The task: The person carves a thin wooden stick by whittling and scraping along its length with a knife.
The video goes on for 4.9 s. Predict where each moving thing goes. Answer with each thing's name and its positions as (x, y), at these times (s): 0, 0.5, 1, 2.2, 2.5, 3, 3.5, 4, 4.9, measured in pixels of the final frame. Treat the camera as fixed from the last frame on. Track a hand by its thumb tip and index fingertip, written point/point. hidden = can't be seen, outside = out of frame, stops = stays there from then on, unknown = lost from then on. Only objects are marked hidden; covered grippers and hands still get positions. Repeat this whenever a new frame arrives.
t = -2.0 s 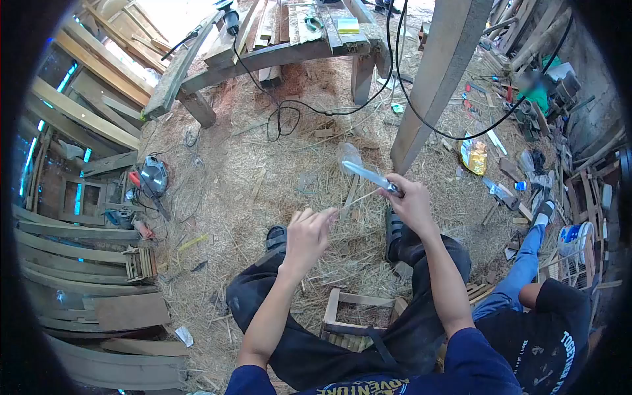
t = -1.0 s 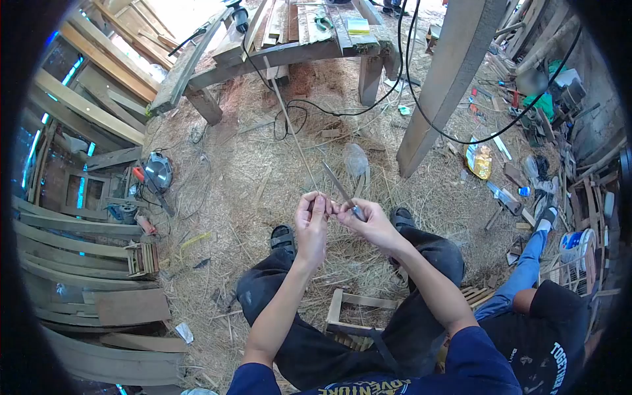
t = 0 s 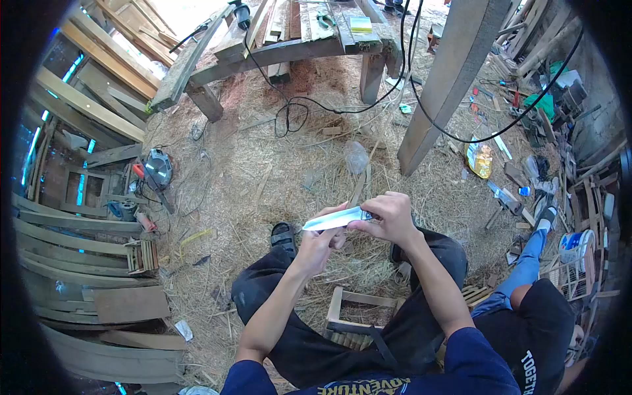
steel knife with dark handle: (344, 217) (369, 187) (341, 222) (356, 193) (348, 208) (383, 173) (374, 181) (339, 205) (330, 224)
thin wooden stick: (369, 158) (370, 167) (368, 176) (349, 165) (360, 171) (364, 198) (349, 196) (343, 190) (352, 188)
left hand: (342, 220)/(346, 203) (344, 227)/(347, 209) (344, 229)/(347, 209) (336, 212)/(346, 204) (342, 214)/(350, 211) (347, 231)/(354, 220) (333, 227)/(342, 216) (340, 212)/(345, 202) (337, 222)/(342, 206)
right hand: (349, 229)/(364, 212) (373, 197)/(383, 194) (347, 232)/(363, 216) (362, 204)/(382, 198) (357, 217)/(375, 207) (388, 187)/(406, 187) (381, 189)/(399, 187) (346, 215)/(361, 207) (340, 233)/(350, 219)

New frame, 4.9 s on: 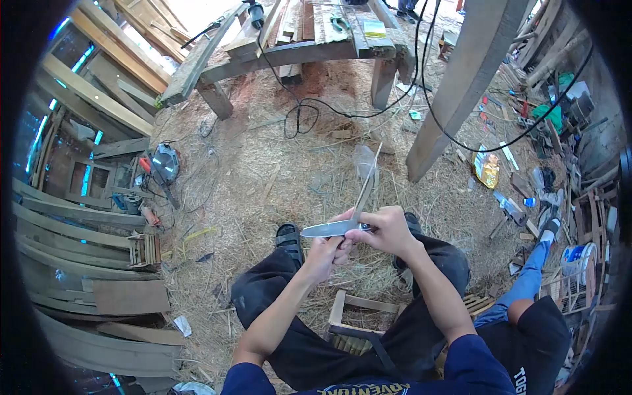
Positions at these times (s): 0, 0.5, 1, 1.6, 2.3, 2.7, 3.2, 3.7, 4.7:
steel knife with dark handle: (340, 228) (375, 194) (368, 214) (365, 212) (377, 187) (369, 221) (350, 224) (375, 198) (357, 221)
thin wooden stick: (362, 193) (354, 200) (377, 205) (360, 205) (373, 210) (378, 203) (363, 203) (358, 203) (367, 209)
left hand: (346, 227)/(351, 211) (343, 228)/(350, 214) (360, 238)/(366, 222) (347, 237)/(354, 220) (370, 215)/(372, 201) (367, 223)/(373, 209) (353, 220)/(356, 205) (354, 218)/(361, 205) (361, 225)/(367, 207)
right hand: (349, 237)/(359, 224) (376, 204)/(395, 201) (375, 223)/(397, 216) (369, 223)/(391, 216) (378, 202)/(382, 199) (379, 227)/(388, 215) (364, 227)/(375, 215) (380, 209)/(391, 203) (368, 226)/(380, 211)

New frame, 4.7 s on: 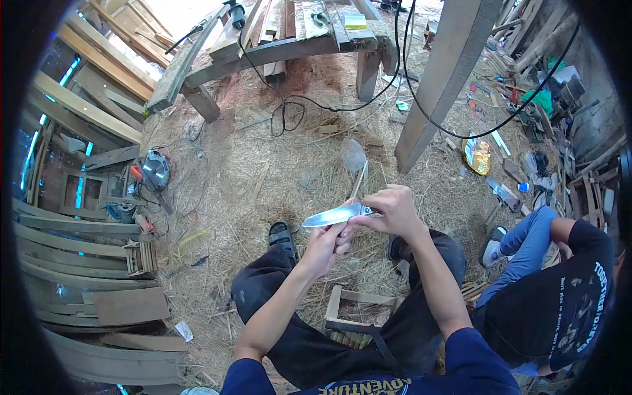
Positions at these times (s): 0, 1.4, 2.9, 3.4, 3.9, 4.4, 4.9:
steel knife with dark handle: (342, 214) (352, 211) (356, 182) (401, 186) (370, 183) (331, 186) (334, 204)
thin wooden stick: (352, 201) (355, 198) (347, 208) (378, 198) (302, 160) (279, 156) (344, 184)
left hand: (347, 218)/(352, 200) (353, 218)/(358, 203) (342, 220)/(348, 209) (363, 211)/(368, 198) (339, 189)/(333, 182) (311, 194)/(318, 194) (335, 208)/(342, 206)
right hand: (353, 219)/(366, 203) (365, 212)/(379, 200) (355, 195)/(365, 182) (382, 189)/(384, 193) (363, 208)/(366, 213) (325, 208)/(324, 211) (341, 217)/(350, 210)

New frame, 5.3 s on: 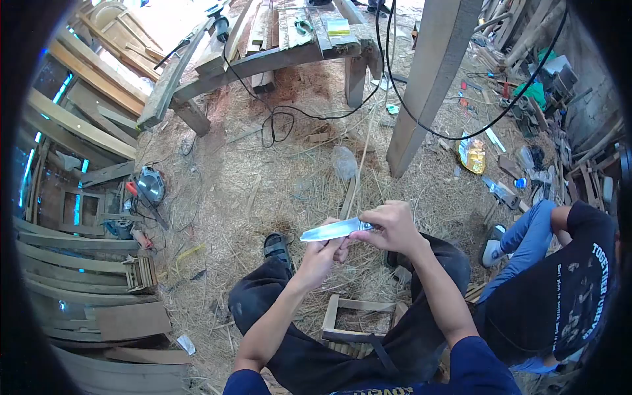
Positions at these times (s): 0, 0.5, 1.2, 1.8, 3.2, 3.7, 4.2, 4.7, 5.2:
steel knife with dark handle: (340, 229) (367, 190) (320, 235) (337, 203) (313, 226) (351, 192) (312, 227) (321, 233) (358, 174)
thin wooden stick: (360, 168) (346, 172) (343, 162) (349, 192) (334, 154) (336, 183) (336, 156) (341, 188) (343, 202)
left hand: (344, 231)/(348, 231) (328, 239)/(330, 223) (322, 237)/(331, 219) (328, 242)/(336, 232) (316, 234)/(326, 234) (323, 247)/(329, 230) (324, 231)/(323, 208) (324, 246)/(328, 228) (324, 252)/(330, 231)
right hand: (353, 238)/(363, 223) (376, 203)/(386, 200) (335, 243)/(345, 225) (347, 215)/(364, 207) (327, 232)/(344, 220) (359, 205)/(378, 199) (325, 237)/(336, 220) (337, 238)/(351, 226) (362, 191)/(375, 189)

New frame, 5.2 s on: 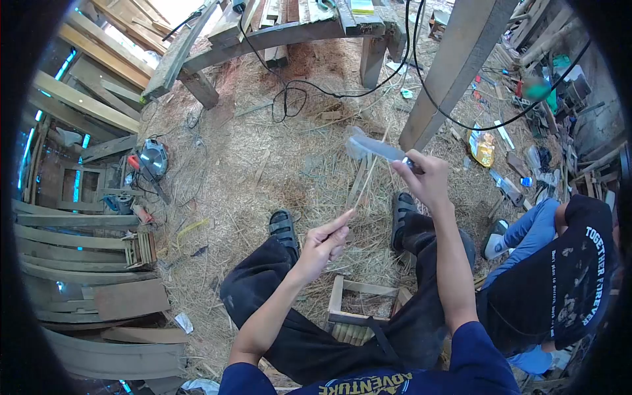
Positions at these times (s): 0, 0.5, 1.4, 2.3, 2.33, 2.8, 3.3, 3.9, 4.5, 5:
steel knife with dark handle: (385, 152) (342, 190) (359, 195) (342, 201) (353, 186) (355, 189) (345, 191) (342, 202) (369, 184) (342, 194)
thin wooden stick: (367, 180) (356, 155) (362, 146) (366, 166) (366, 171) (360, 164) (360, 157) (353, 178) (354, 180) (359, 179)
left hand: (345, 230)/(351, 209) (344, 205)/(352, 196) (338, 214)/(343, 205) (336, 228)/(341, 211) (336, 228)/(342, 211) (346, 214)/(353, 207) (349, 199)/(355, 188) (339, 217)/(347, 202) (343, 218)/(350, 203) (354, 204)/(362, 203)
right hand: (389, 170)/(401, 170) (354, 202)/(354, 184) (370, 206)/(384, 192) (357, 208)/(372, 197) (363, 201)/(379, 192) (368, 201)/(385, 191) (358, 205)/(371, 191) (355, 214)/(369, 198) (380, 197)/(397, 189) (356, 208)/(374, 197)

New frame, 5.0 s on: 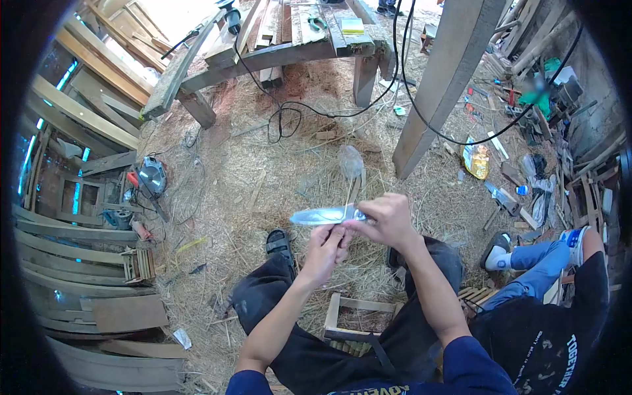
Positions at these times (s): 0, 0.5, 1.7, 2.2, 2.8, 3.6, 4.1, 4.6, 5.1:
steel knife with dark handle: (332, 215) (418, 153) (343, 207) (343, 218) (350, 206) (339, 235) (373, 189) (349, 204) (333, 226)
thin wooden stick: (348, 200) (343, 211) (351, 193) (354, 198) (342, 201) (365, 196) (357, 193) (346, 208) (358, 211)
left hand: (343, 224)/(352, 224) (330, 240)/(338, 224) (342, 223)/(347, 213) (343, 223)/(348, 212) (331, 238)/(339, 227) (345, 231)/(351, 217) (341, 228)/(347, 213) (332, 239)/(341, 221) (342, 242)/(349, 226)
right hand: (345, 229)/(363, 217) (413, 172)/(425, 176) (355, 215)/(359, 211) (357, 228)/(365, 220) (360, 219)/(372, 209) (354, 244)/(364, 224) (381, 201)/(403, 199) (358, 214)/(376, 202) (347, 232)/(368, 225)

